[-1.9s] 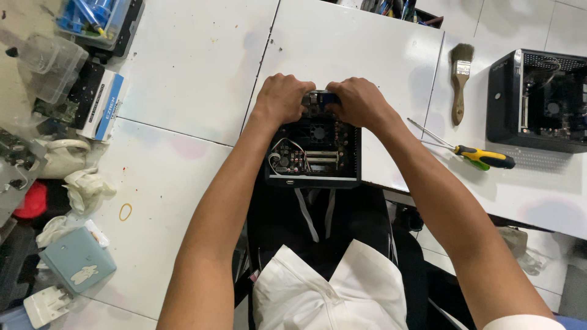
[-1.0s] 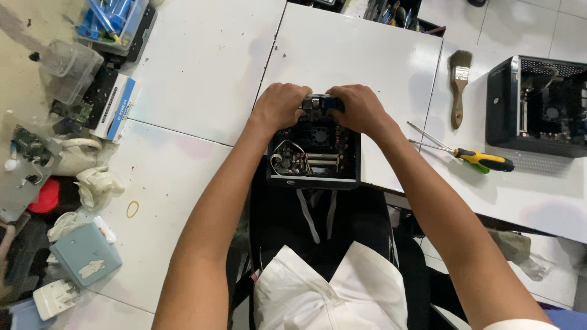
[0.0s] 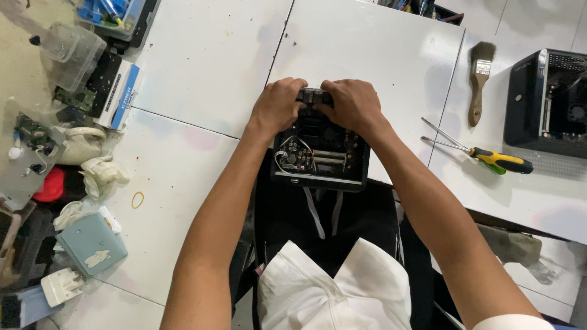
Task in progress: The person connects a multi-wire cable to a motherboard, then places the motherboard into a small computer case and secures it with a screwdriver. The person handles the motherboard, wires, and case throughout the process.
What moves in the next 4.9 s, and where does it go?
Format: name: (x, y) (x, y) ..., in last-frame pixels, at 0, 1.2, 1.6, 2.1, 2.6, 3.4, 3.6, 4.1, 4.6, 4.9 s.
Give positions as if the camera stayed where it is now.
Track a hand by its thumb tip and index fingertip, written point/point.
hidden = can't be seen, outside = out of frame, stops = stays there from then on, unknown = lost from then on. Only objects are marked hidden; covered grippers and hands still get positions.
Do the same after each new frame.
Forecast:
small black computer case with motherboard: (322, 143) (321, 142) (324, 136) (325, 137) (325, 134) (325, 134) (325, 134) (324, 132) (320, 128) (320, 128)
yellow and black screwdriver: (476, 152) (476, 152) (476, 152) (476, 152) (478, 149) (466, 135) (465, 131) (391, 99) (370, 86) (369, 87)
green-handled screwdriver: (463, 152) (463, 152) (463, 152) (463, 152) (463, 152) (458, 125) (455, 121) (458, 125) stops
left hand: (300, 105)/(305, 86) (297, 103)/(305, 85) (292, 102)/(310, 82) (309, 107)/(312, 83) (331, 136)/(334, 119) (330, 145)/(338, 121) (330, 145)/(337, 121) (332, 140)/(336, 118) (329, 136)/(331, 116) (288, 121)/(271, 103)
right hand: (321, 107)/(327, 93) (322, 107)/(325, 93) (380, 57)/(375, 51) (463, 105)/(465, 96) (491, 168)/(483, 146) (477, 155)/(471, 129) (471, 150)/(469, 125) (372, 112)/(387, 113) (358, 103)/(368, 89) (356, 103)/(368, 94)

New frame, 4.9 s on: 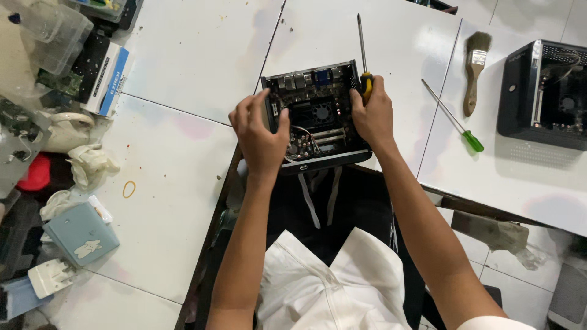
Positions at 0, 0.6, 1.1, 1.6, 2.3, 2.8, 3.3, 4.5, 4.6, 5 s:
yellow and black screwdriver: (366, 76) (376, 82) (377, 82) (375, 81) (374, 77) (382, 73) (387, 70) (386, 72) (386, 74) (383, 83)
tiny metal screw: hidden hidden hidden hidden hidden hidden (283, 21) (309, 15) (312, 29) (312, 60)
left hand: (284, 110)/(267, 90) (274, 110)/(267, 86) (283, 105)/(270, 82) (326, 120)/(322, 106) (318, 120)/(325, 101) (320, 114)/(328, 101) (292, 33)/(282, 28) (308, 16)/outside (312, 34)/(308, 7) (313, 66)/(310, 39)
right hand: (352, 92)/(364, 84) (358, 93)/(369, 91) (358, 93)/(368, 92) (358, 94)/(368, 94) (359, 97)/(370, 97) (379, 92)/(376, 91) (377, 91)/(375, 93) (375, 91)/(374, 93) stops

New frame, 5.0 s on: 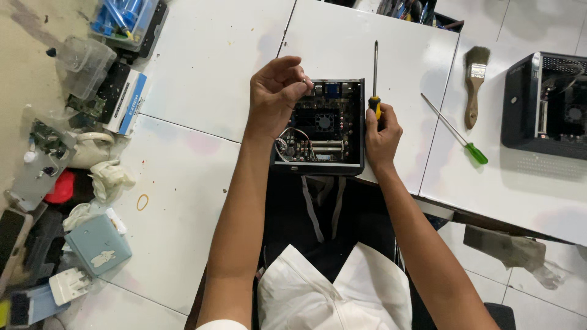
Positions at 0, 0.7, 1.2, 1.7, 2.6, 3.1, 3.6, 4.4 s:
yellow and black screwdriver: (374, 100) (370, 103) (371, 102) (371, 101) (371, 97) (385, 104) (414, 103) (406, 110)
tiny metal screw: (305, 81) (269, 74) (255, 74) (268, 75) (287, 73) (331, 86) (334, 94) (345, 97)
left hand: (306, 86)/(302, 62) (270, 78)/(260, 57) (256, 78)/(242, 56) (272, 79)/(260, 41) (284, 68)/(284, 54) (334, 89)/(334, 76) (331, 92)/(334, 78) (343, 100)/(347, 83)
right hand: (371, 111)/(370, 112) (370, 114)/(369, 109) (370, 112)/(368, 109) (369, 112)/(368, 109) (370, 118)/(379, 106) (390, 118)/(410, 110) (454, 103)/(468, 96) (442, 112)/(449, 109)

